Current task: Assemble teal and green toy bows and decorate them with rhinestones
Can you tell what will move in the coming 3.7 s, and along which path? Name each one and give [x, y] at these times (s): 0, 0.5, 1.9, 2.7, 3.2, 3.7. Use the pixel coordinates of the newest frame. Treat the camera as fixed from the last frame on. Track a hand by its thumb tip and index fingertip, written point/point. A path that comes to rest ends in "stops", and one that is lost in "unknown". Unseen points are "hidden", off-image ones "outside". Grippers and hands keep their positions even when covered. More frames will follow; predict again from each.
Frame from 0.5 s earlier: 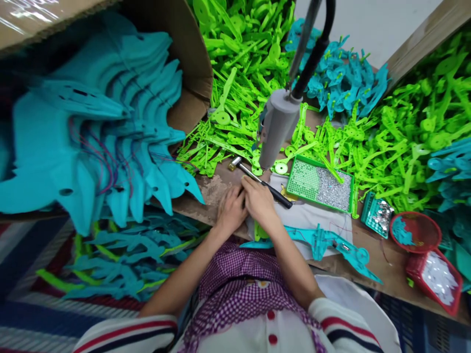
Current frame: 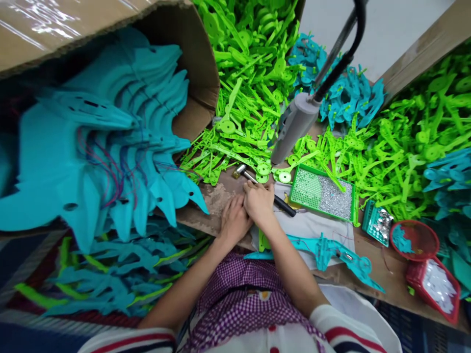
gray electric screwdriver: [294, 126] [291, 110] [350, 153] [257, 156] [245, 162] [340, 154]
green toy bow limb: [262, 235] [257, 221] [258, 220] [259, 224] [258, 224] [259, 218]
right hand: [246, 192]/[243, 189] [282, 120]/[287, 104] [351, 151]/[329, 150] [245, 159]/[246, 170] [228, 170]/[239, 175] [334, 154]/[317, 152]

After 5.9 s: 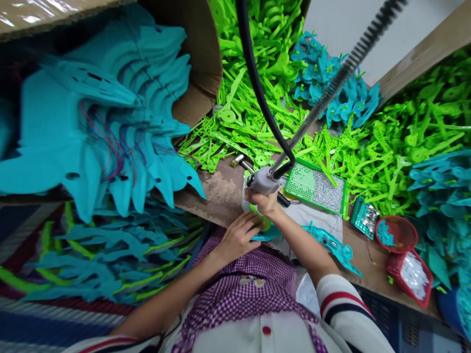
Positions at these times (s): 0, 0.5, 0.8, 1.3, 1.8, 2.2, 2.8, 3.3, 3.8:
gray electric screwdriver: [256, 180] [244, 185] [311, 147] [325, 151] [323, 153] [327, 152] [323, 151] [320, 152] [340, 161]
green toy bow limb: [255, 210] [254, 202] [254, 198] [254, 198] [254, 193] [252, 189] stops
left hand: [259, 236]/[266, 226] [258, 238]/[264, 227] [263, 236]/[270, 223] [261, 235]/[273, 221] [268, 221]/[273, 215] [274, 211]/[269, 214] stops

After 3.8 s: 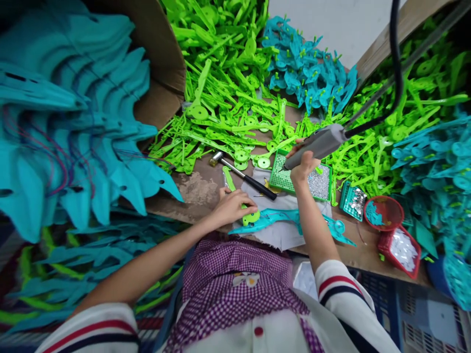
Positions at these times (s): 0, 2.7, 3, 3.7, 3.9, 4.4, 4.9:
gray electric screwdriver: [315, 146] hidden [260, 210] [323, 163] [322, 148] [316, 150] [316, 151]
green toy bow limb: [232, 185] hidden [230, 186] [225, 184] [225, 179] [225, 178] [243, 193]

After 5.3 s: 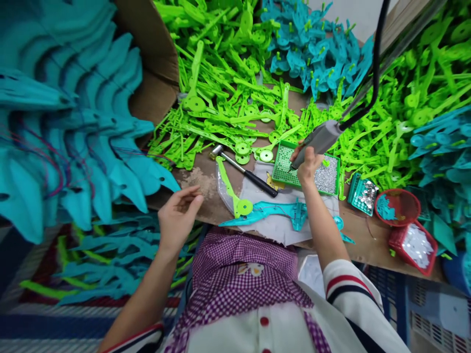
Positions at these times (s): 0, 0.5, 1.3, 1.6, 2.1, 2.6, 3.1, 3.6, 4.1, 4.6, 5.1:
gray electric screwdriver: [318, 141] [333, 135] [286, 122] stops
teal toy bow body: [296, 213] [296, 213] [311, 214] [307, 213] [326, 213] [308, 213] [319, 213] [311, 212] [312, 214] [313, 214] [300, 210]
green toy bow limb: hidden hidden hidden hidden hidden hidden [370, 189] [351, 177] [356, 192] [356, 225] [378, 221]
thin red wire: [369, 227] [369, 227] [369, 227] [369, 227] [369, 227] [363, 222] [326, 212] [307, 207] [305, 205] [316, 198] hidden
left hand: [204, 197]/[198, 187] [267, 184]/[259, 157] unknown
right hand: [310, 147]/[296, 146] [311, 148]/[300, 141] [317, 218]/[318, 210] [331, 204]/[325, 205] [334, 219]/[336, 208] [366, 228]/[363, 230] [345, 219]/[342, 221] [347, 187]/[348, 190] [348, 205]/[347, 195] [369, 236]/[360, 227] [377, 220]/[367, 211]

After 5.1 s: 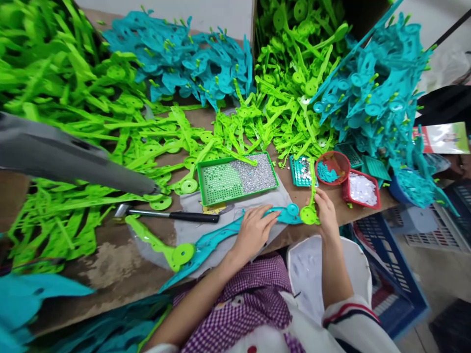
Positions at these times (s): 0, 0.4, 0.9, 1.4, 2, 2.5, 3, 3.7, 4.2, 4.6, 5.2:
teal toy bow body: [237, 227] [235, 227] [236, 226] [238, 232] [234, 230] [248, 246] stops
green toy bow limb: [312, 194] [296, 194] [287, 190] [289, 196] [298, 193] [298, 193] [298, 193] [298, 193] [302, 204] [296, 208] [296, 207]
left hand: [273, 219]/[279, 212] [265, 229]/[272, 221] [255, 233]/[264, 224] [253, 242]/[264, 232] [250, 244]/[262, 232] [273, 227]/[284, 211] [279, 213]/[285, 210] [284, 213]/[285, 213] [289, 221]/[289, 223] [289, 209]/[293, 204] [290, 215]/[294, 209]
right hand: [312, 193]/[306, 188] [300, 199]/[298, 193] [290, 194]/[288, 189] [285, 217]/[281, 205] [275, 231]/[268, 232] [277, 218]/[277, 225] [282, 212]/[278, 210] [287, 212]/[285, 211] [291, 220]/[289, 221] [296, 196]/[294, 196] [294, 198]/[291, 197]

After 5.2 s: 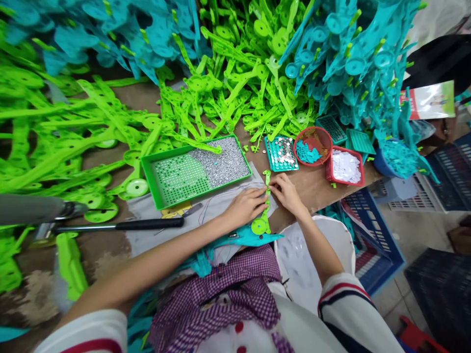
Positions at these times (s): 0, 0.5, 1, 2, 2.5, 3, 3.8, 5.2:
left hand: [267, 206]/[272, 199] [266, 205]/[270, 198] [259, 189]/[261, 188] [261, 207]/[261, 206] [269, 207]/[262, 210] [268, 207]/[264, 207] stops
right hand: [271, 187]/[267, 186] [269, 185]/[266, 185] [269, 185]/[266, 185] [269, 185]/[267, 185] [269, 185]/[267, 184] [270, 184]/[267, 184] [272, 194]/[271, 193] [270, 196]/[269, 194]

